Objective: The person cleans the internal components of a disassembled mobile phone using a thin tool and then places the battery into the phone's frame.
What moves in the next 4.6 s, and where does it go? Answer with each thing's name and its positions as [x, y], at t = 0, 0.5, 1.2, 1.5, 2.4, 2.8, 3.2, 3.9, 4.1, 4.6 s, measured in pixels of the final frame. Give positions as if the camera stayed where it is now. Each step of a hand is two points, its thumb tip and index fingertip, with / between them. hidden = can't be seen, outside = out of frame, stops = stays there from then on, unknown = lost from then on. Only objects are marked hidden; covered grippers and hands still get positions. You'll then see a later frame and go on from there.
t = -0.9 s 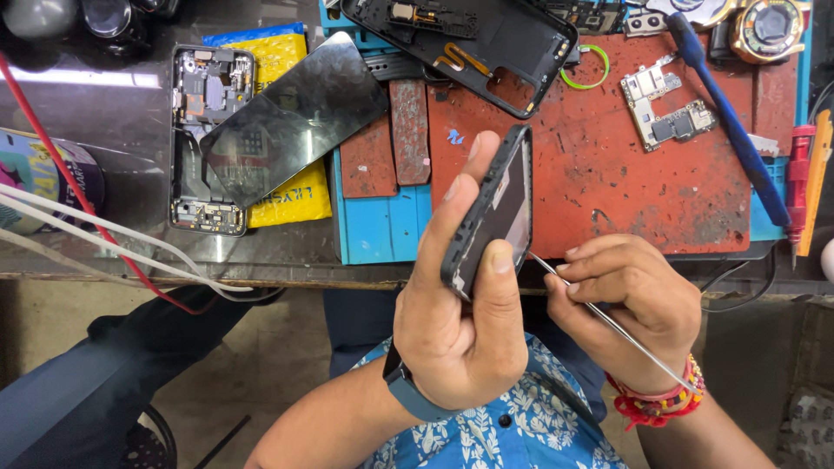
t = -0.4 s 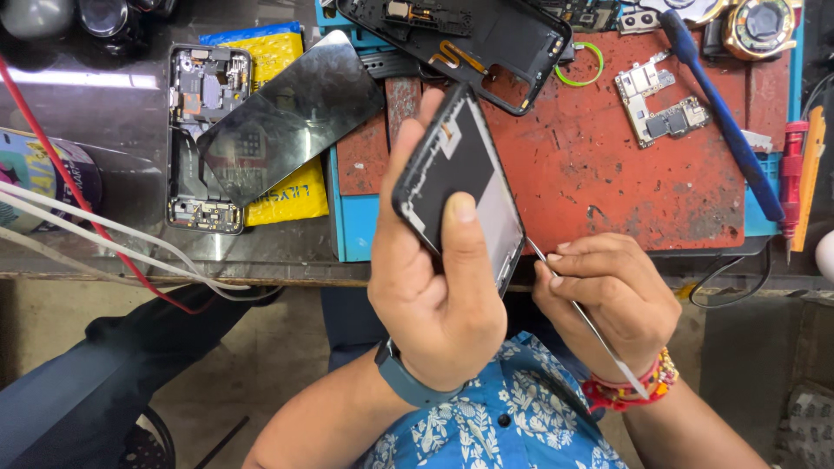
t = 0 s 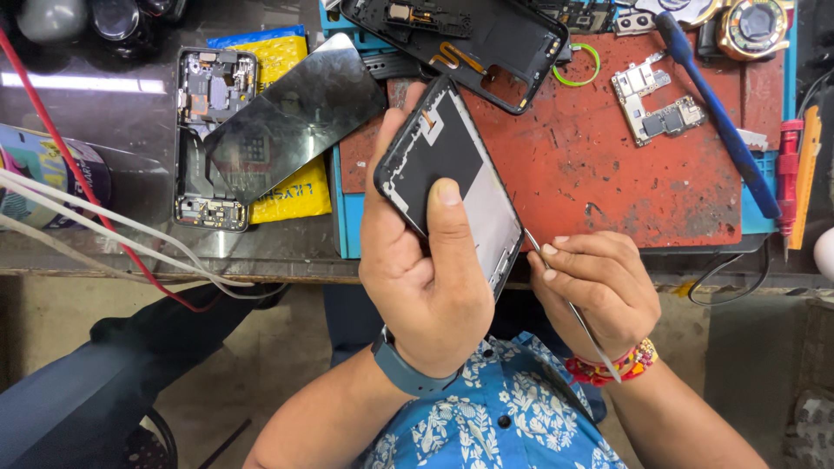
black phone body with battery and silver backing: [453, 189] [446, 189] [469, 201] [472, 202] [480, 201] [466, 208] [457, 210] [426, 195] stops
thin metal pry tool: [573, 307] [573, 305] [588, 336] [585, 351] [603, 314] [575, 313] [573, 322] [561, 305] [578, 319] [578, 314]
left hand: [441, 187]/[404, 122] [430, 187]/[392, 127] [459, 226]/[426, 158] [468, 232]/[432, 157] [475, 234]/[442, 163] [453, 222]/[416, 155] [441, 214]/[404, 149] [394, 168]/[357, 108] [393, 168]/[359, 111] [404, 178]/[367, 123]
right hand: [524, 255]/[549, 268] [527, 252]/[551, 267] [524, 291]/[553, 301] [514, 311]/[541, 321] [538, 261]/[556, 275] [526, 251]/[546, 272] [524, 250]/[540, 273] [530, 254]/[529, 254] [545, 267]/[544, 268] [544, 265]/[541, 264]

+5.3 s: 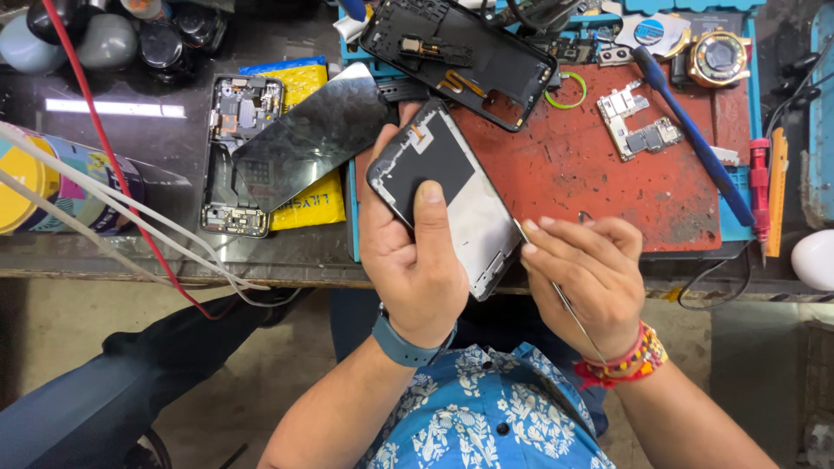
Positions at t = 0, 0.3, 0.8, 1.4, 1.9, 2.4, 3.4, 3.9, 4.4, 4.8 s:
black phone body with battery and silver backing: [446, 198] [456, 193] [466, 197] [465, 195] [466, 196] [612, 217] [522, 219] stops
thin metal pry tool: [560, 292] [549, 268] [551, 264] [565, 284] [571, 276] hidden hidden hidden [605, 336] [613, 330]
left hand: [431, 187]/[401, 137] [448, 203]/[417, 147] [460, 212]/[431, 154] [468, 209]/[439, 150] [471, 209]/[445, 150] [568, 248]/[634, 186] [575, 265]/[641, 138] [585, 278]/[641, 153] [485, 291]/[491, 212] [440, 287]/[432, 238]
right hand: [525, 248]/[527, 246] [516, 226]/[521, 221] [520, 222]/[525, 220] [517, 221]/[523, 222] [521, 210]/[522, 204] outside [620, 431]/[600, 417] outside [578, 279]/[584, 243] [578, 275]/[581, 245]

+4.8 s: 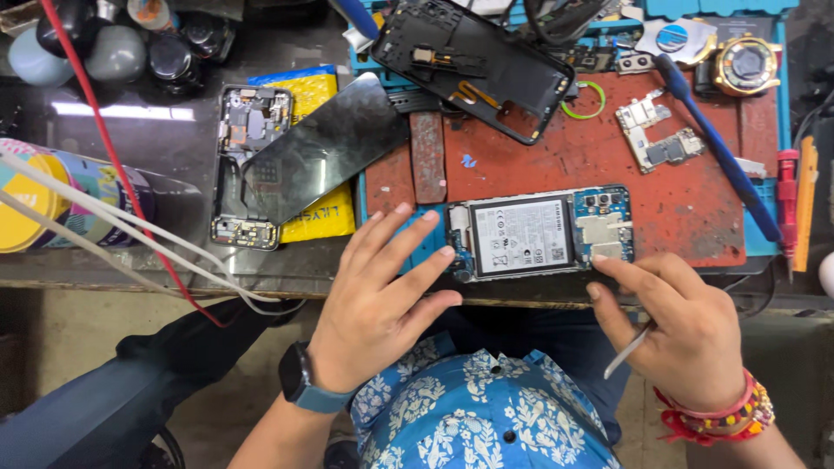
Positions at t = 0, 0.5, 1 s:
thin metal pry tool: [631, 348] [629, 348] [616, 327]
left hand: [455, 301]/[448, 253] [465, 297]/[462, 253] [513, 286]/[521, 234]

